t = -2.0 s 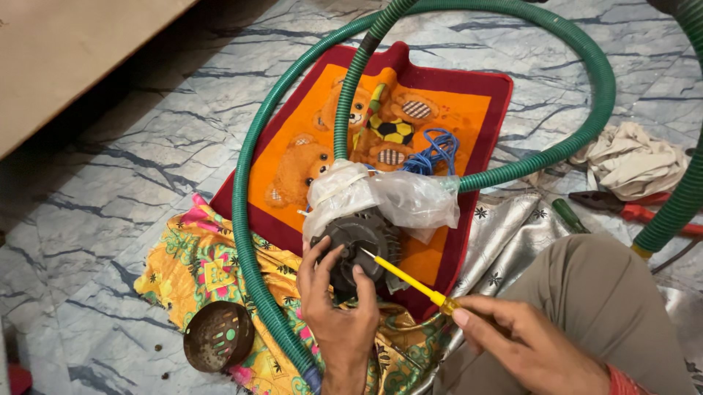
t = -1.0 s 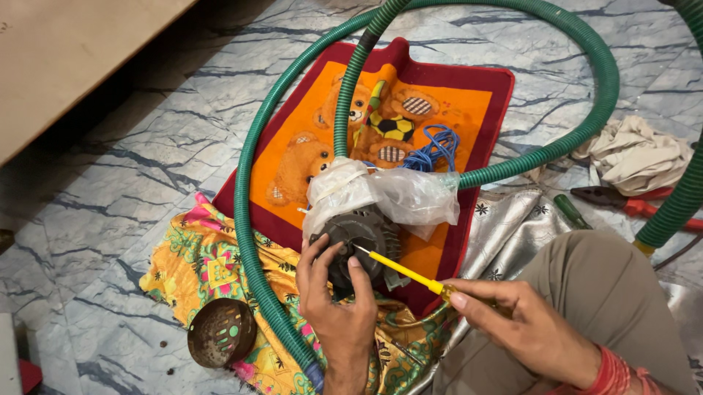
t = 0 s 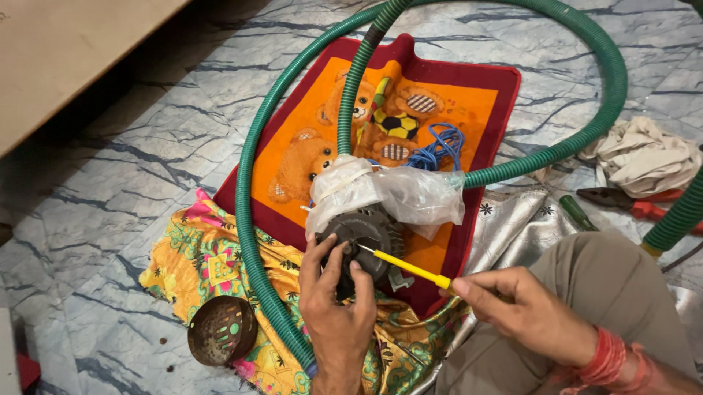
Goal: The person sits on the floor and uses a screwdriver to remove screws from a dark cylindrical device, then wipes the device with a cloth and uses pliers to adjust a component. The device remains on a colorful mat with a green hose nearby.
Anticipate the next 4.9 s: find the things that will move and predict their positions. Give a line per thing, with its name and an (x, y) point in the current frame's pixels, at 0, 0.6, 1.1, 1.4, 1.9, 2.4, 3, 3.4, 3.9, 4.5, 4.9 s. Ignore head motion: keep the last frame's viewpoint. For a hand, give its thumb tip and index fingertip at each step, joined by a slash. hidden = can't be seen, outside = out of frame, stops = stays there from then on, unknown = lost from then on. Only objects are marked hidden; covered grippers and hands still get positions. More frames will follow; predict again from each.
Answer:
right hand: (460, 285)/(455, 312) (451, 299)/(449, 286) (450, 304)/(451, 286) (457, 314)/(459, 287) (463, 301)/(461, 272) (462, 302)/(467, 278) (461, 301)/(461, 281) (456, 303)/(461, 273) (458, 312)/(473, 293) (476, 301)/(470, 284) (465, 301)/(462, 277)

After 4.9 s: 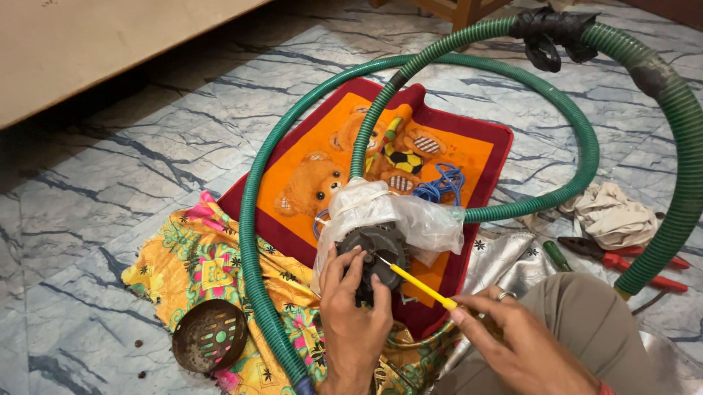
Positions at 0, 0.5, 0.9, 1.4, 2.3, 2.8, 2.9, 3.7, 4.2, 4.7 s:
yellow screwdriver: (442, 300) (441, 299) (440, 298) (457, 304) (449, 326) (466, 311) (467, 309) (435, 271) (418, 237) (453, 326)
left hand: (373, 279)/(362, 253) (373, 279)/(363, 255) (374, 279)/(363, 253) (392, 285)/(340, 237) (374, 294)/(327, 251) (375, 301)/(329, 257) (374, 303)/(337, 262) (357, 288)/(332, 254) (369, 289)/(341, 259) (381, 277)/(364, 253)
right hand: (457, 318)/(453, 298) (459, 307)/(451, 298) (451, 320)/(456, 302) (466, 329)/(469, 308) (474, 349)/(465, 332) (483, 340)/(481, 321) (485, 339)/(482, 317) (417, 312)/(443, 285) (408, 267)/(426, 248) (469, 351)/(470, 330)

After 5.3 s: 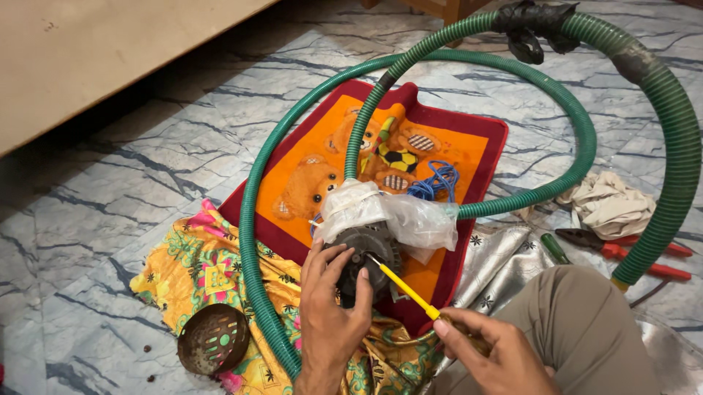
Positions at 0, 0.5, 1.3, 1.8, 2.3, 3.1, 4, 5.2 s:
yellow screwdriver: (426, 307) (426, 309) (423, 309) (422, 312) (427, 311) (434, 305) (433, 307) (486, 292)
left hand: (362, 273)/(350, 251) (360, 272)/(352, 251) (359, 268)/(354, 251) (361, 270)/(353, 255) (357, 272)/(354, 253) (360, 272)/(355, 254) (364, 273)/(356, 255) (361, 270)/(341, 240)
right hand: (440, 327)/(438, 313) (444, 324)/(435, 335) (447, 322)/(431, 336) (445, 319)/(443, 354) (436, 325)/(442, 350) (452, 324)/(458, 313) (445, 330)/(445, 321) (457, 321)/(462, 306)

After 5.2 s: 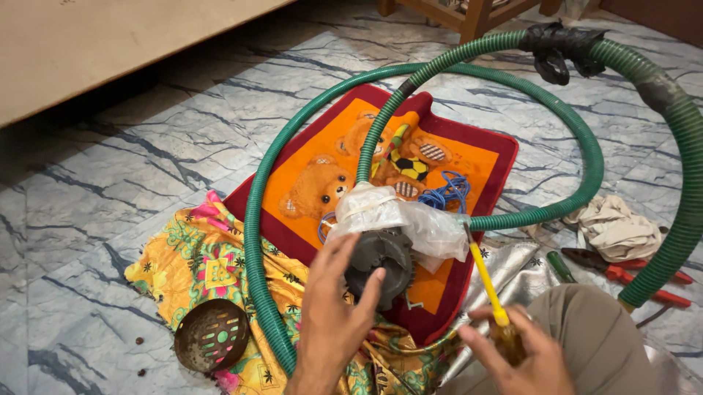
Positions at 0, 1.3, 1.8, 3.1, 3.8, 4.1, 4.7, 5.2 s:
yellow screwdriver: (495, 304) (398, 258) (449, 258) (435, 276) (448, 281) (454, 253) (438, 245) (402, 249)
small black fan blade: (379, 264) (373, 274) (362, 288) (370, 289) (367, 292) (353, 294) (328, 281) (307, 278)
left hand: (379, 273)/(360, 241) (379, 294)/(361, 280) (351, 288)/(354, 270) (380, 312)/(370, 294) (371, 313)/(370, 305) (353, 303)/(353, 296) (332, 296)/(328, 289) (324, 283)/(324, 278)
right hand: (465, 332)/(470, 316) (401, 267)/(406, 257) (430, 267)/(432, 254) (422, 279)/(423, 260) (431, 276)/(433, 261) (440, 261)/(444, 248) (433, 265)/(443, 246) (402, 269)/(411, 245)

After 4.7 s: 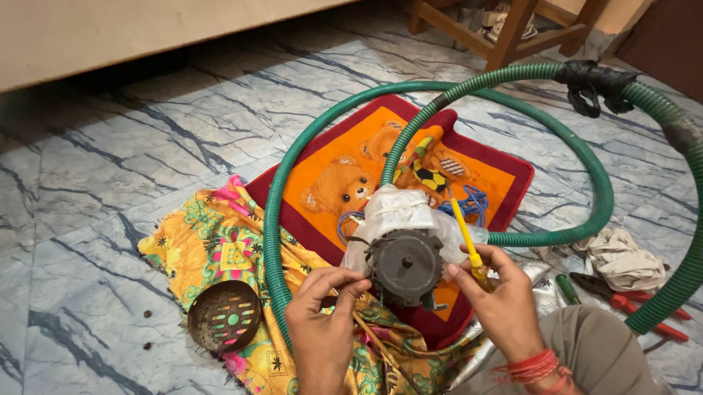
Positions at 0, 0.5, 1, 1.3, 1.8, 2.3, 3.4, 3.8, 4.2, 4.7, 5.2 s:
yellow screwdriver: (470, 248) (435, 248) (346, 272) (360, 287) (370, 307) (348, 346) (295, 369) stops
small black fan blade: (370, 267) (357, 260) (145, 250) (94, 300) (106, 318) stops
left hand: (362, 285)/(359, 278) (359, 271)/(360, 266) (158, 269)/(149, 263) (105, 315)/(96, 315) (106, 334)/(83, 318) (270, 199)/(269, 188) (358, 253)/(355, 245) (356, 251)/(352, 243) (342, 242)/(337, 236) (348, 245)/(343, 237) (358, 250)/(351, 240)
right hand: (453, 270)/(463, 254) (426, 270)/(435, 249) (359, 291)/(363, 267) (371, 304)/(376, 290) (385, 320)/(391, 310) (365, 359)/(365, 335) (391, 269)/(400, 259) (396, 272)/(399, 256) (531, 228)/(446, 245) (436, 266)/(433, 248) (402, 271)/(400, 253)

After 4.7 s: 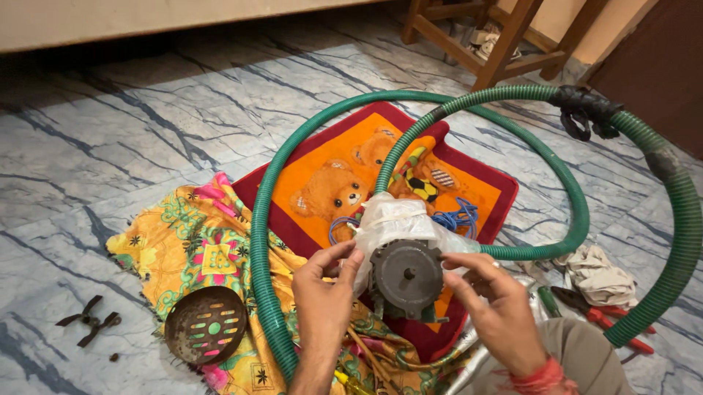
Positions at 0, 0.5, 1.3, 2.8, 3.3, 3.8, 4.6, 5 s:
off-white cloth rag: (599, 275) (599, 275) (599, 275) hidden (547, 332) (524, 322) (465, 324) (442, 317)
left hand: (360, 254)/(354, 244) (370, 259)/(361, 248) (365, 253)/(359, 246) (428, 315)/(405, 288) (500, 357)/(497, 307) (472, 366)/(485, 334) (398, 383)/(393, 365) (379, 363)/(370, 356)
right hand: (450, 278)/(445, 260) (416, 282)/(415, 264) (401, 285)/(428, 260) unknown

